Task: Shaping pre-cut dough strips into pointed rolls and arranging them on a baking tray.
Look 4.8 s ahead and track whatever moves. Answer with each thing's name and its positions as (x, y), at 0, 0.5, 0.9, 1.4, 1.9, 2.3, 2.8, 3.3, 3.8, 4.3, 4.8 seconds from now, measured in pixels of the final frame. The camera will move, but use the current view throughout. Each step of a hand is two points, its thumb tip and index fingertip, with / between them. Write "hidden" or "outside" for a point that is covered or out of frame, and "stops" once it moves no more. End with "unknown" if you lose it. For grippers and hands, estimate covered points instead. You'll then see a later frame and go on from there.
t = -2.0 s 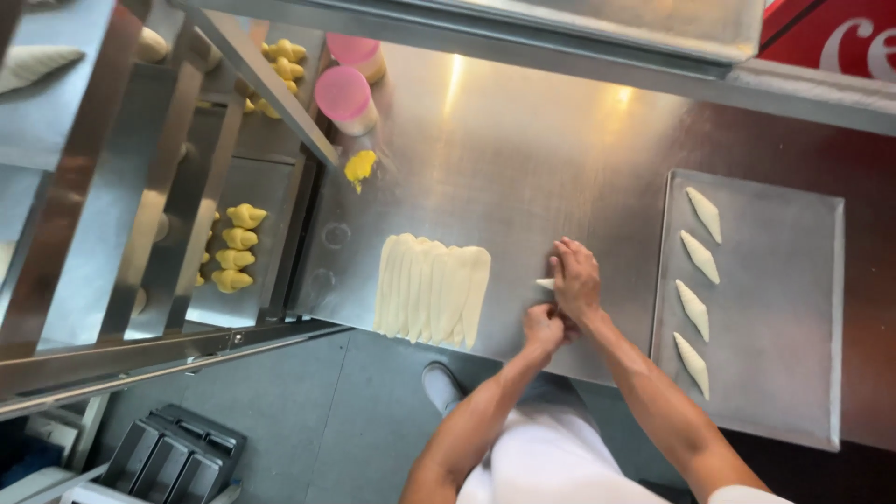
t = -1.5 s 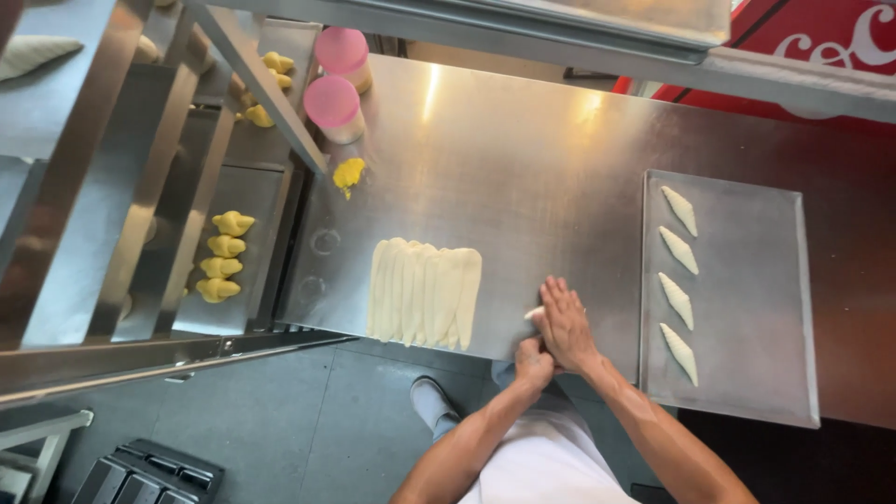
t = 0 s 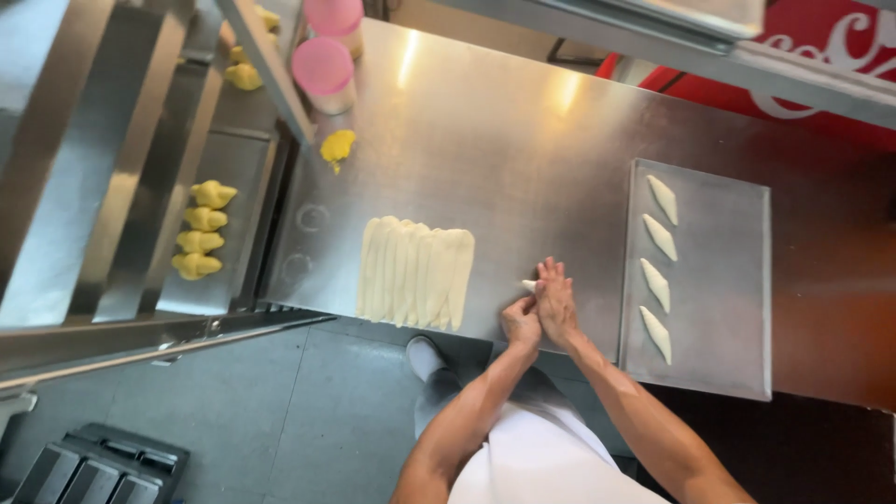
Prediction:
dough strip shaped into a pointed roll: (535, 286) (611, 289) (685, 251) (690, 199) (691, 202) stops
dough strip shaped into a pointed roll: (459, 277) (459, 277) (459, 277) (459, 277) (459, 277) (459, 277) (451, 277) (445, 288) (532, 259) (533, 269) (528, 275)
left hand: (542, 303)/(542, 295) (636, 291)/(629, 278) (719, 261)/(697, 250) (635, 316)/(613, 299) (548, 377)/(528, 366) (509, 380)/(493, 365) (390, 368)/(385, 341) (386, 347)/(384, 324) (552, 278)/(557, 275) (539, 286)/(542, 292) (536, 302)/(542, 306)
right hand: (541, 281)/(540, 262) (671, 279)/(669, 268) (718, 270)/(726, 251) (711, 211)/(718, 196) (706, 212)/(714, 196) (749, 252)/(752, 247) (447, 247)/(439, 231) (439, 265)/(425, 258) (535, 226)/(526, 216) (514, 195)/(520, 190) (536, 235)/(530, 232)

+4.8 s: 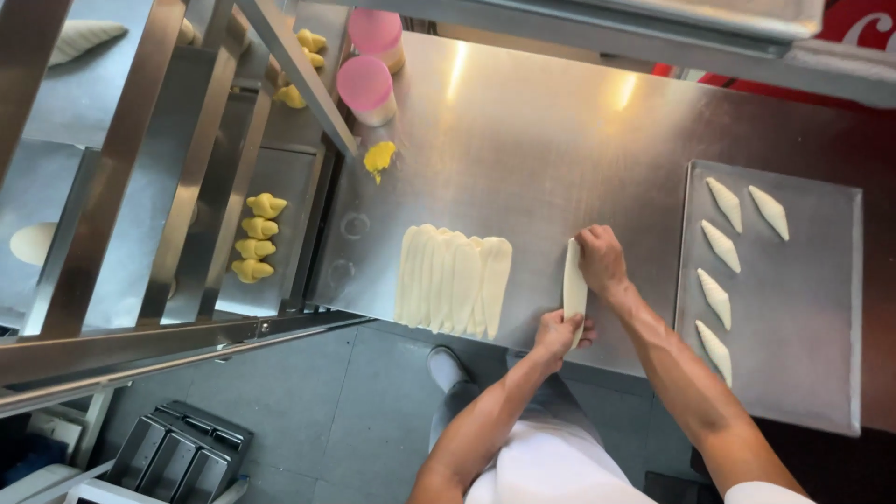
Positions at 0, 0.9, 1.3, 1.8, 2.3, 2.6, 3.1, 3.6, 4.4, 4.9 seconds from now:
dough strip shaped into a pointed roll: (574, 287) (569, 297) (569, 290) (566, 300) (571, 292) (569, 305) (595, 264) (580, 308) (588, 258) (587, 288)
left hand: (582, 316)/(588, 320) (577, 328)/(585, 332) (574, 333)/(581, 336) (577, 332)/(583, 336) (578, 340)/(584, 344) (578, 332)/(582, 331) (599, 296)/(602, 297) (588, 339)/(594, 339) (593, 305)/(590, 303) (589, 323)/(590, 320)
right hand: (583, 247)/(577, 243) (569, 215)/(568, 208) (560, 203)/(569, 190) (549, 225)/(561, 202) (549, 203)/(567, 182) (557, 259)/(565, 236) (605, 226)/(606, 213) (568, 234)/(591, 215) (570, 181)/(585, 165) (595, 283)/(585, 264)

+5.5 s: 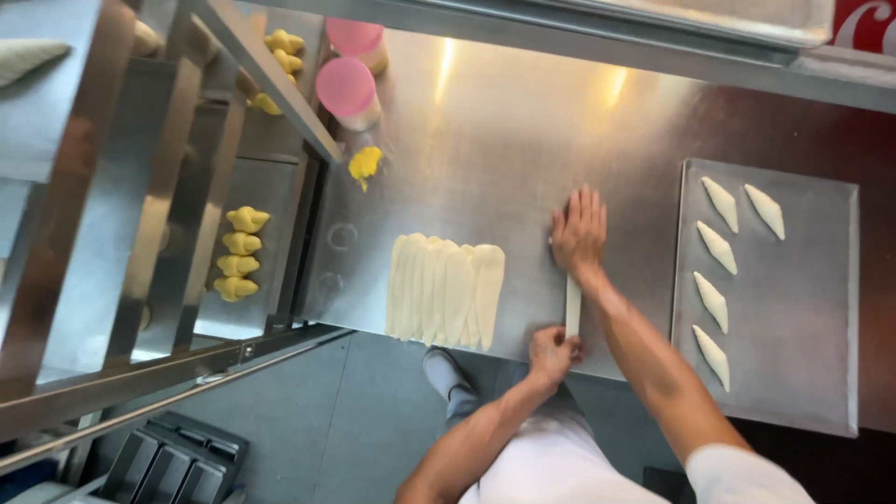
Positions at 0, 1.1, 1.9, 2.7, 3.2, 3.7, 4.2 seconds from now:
dough strip shaped into a pointed roll: (573, 294) (570, 279) (570, 254) (576, 280) (573, 286) (595, 273) (582, 259)
left hand: (579, 337)/(579, 337) (575, 340)/(577, 341) (576, 315)/(581, 317) (581, 307)/(589, 312) (569, 340)/(575, 339) (591, 293)/(595, 291) (584, 295)/(580, 290)
right hand: (555, 211)/(570, 196) (549, 231)/(566, 214) (558, 203)/(562, 198) (580, 279)/(578, 257) (553, 268)/(565, 248) (606, 286)/(602, 267) (593, 219)/(594, 215)

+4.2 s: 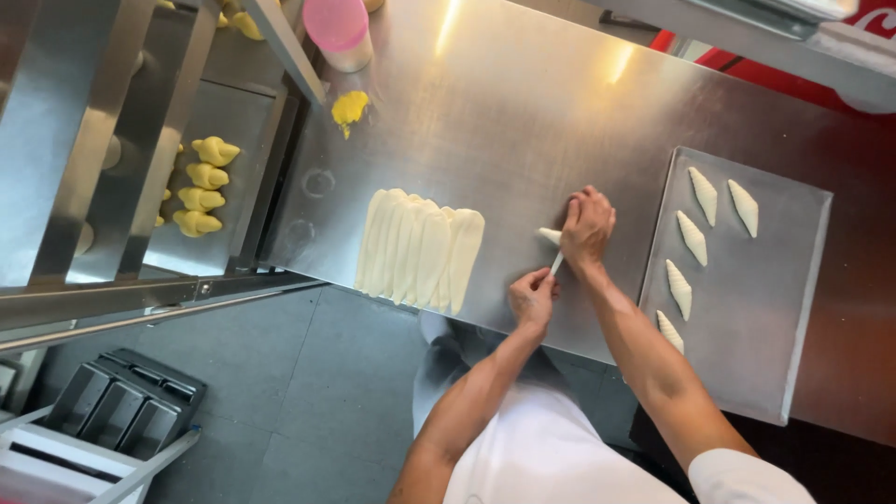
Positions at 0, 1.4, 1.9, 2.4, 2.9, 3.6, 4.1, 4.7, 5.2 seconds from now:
dough strip shaped into a pointed roll: (743, 207) (743, 207) (743, 207) (743, 207) (743, 207) (743, 207) (743, 207) (739, 205) (765, 206)
dough strip shaped into a pointed roll: (557, 238) (554, 251) (541, 252) (541, 247) (513, 285) (696, 294) (812, 242) (799, 209) (798, 211)
left hand: (553, 274)/(551, 270) (552, 264)/(548, 258) (540, 280)/(539, 272) (522, 304)/(521, 297) (522, 304)/(524, 309) (716, 309)/(708, 291) (826, 266)/(798, 246) (754, 213)/(772, 207) (768, 230)/(814, 204)
right hand: (574, 199)/(575, 195) (560, 261)/(559, 247) (550, 246)/(548, 239) (553, 215)/(565, 209) (520, 287)/(523, 264) (749, 311)/(754, 294) (822, 263)/(840, 252) (806, 225)/(823, 212) (803, 226)/(824, 210)

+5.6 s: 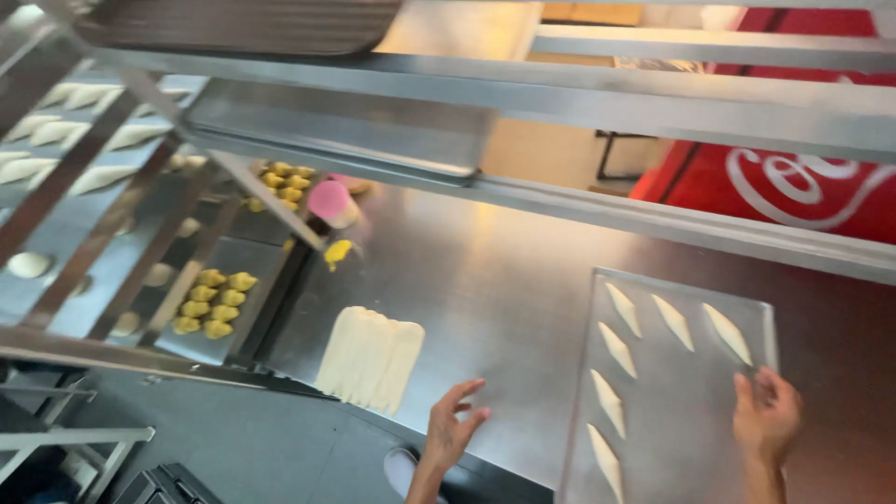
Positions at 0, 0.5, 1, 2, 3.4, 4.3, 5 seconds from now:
flat dough strip: (403, 364) (403, 364) (399, 367) (387, 412) (482, 335) (480, 367) (471, 371)
left hand: (492, 406)/(486, 381) (310, 423)/(322, 411) (269, 444)/(285, 423) (368, 420)/(369, 420) (452, 371)/(465, 363) (474, 381)/(479, 385) (460, 391)/(467, 395)
right hand: (739, 376)/(760, 368) (451, 375)/(457, 366) (387, 329)/(381, 316) (383, 381)/(384, 374) (489, 304)/(492, 290) (474, 298)/(476, 291) (477, 321)/(471, 317)

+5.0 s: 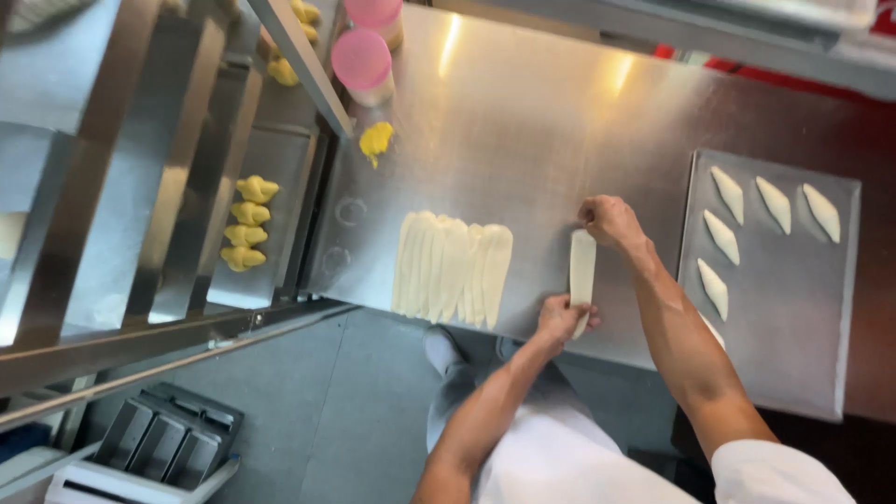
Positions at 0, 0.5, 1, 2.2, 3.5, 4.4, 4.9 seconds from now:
flat dough strip: (581, 276) (583, 272) (579, 275) (585, 272) (582, 299) (580, 266) (580, 281)
left hand: (588, 302)/(592, 304) (590, 303)/(594, 307) (591, 311)/(595, 316) (599, 312)/(603, 316) (590, 332)/(596, 336) (585, 320)/(590, 322) (591, 314)/(596, 315)
right hand: (591, 222)/(580, 217) (583, 192)/(579, 193) (565, 180)/(577, 164) (559, 177)/(573, 152) (561, 211)/(579, 191) (566, 174)/(582, 159) (589, 280)/(581, 260)

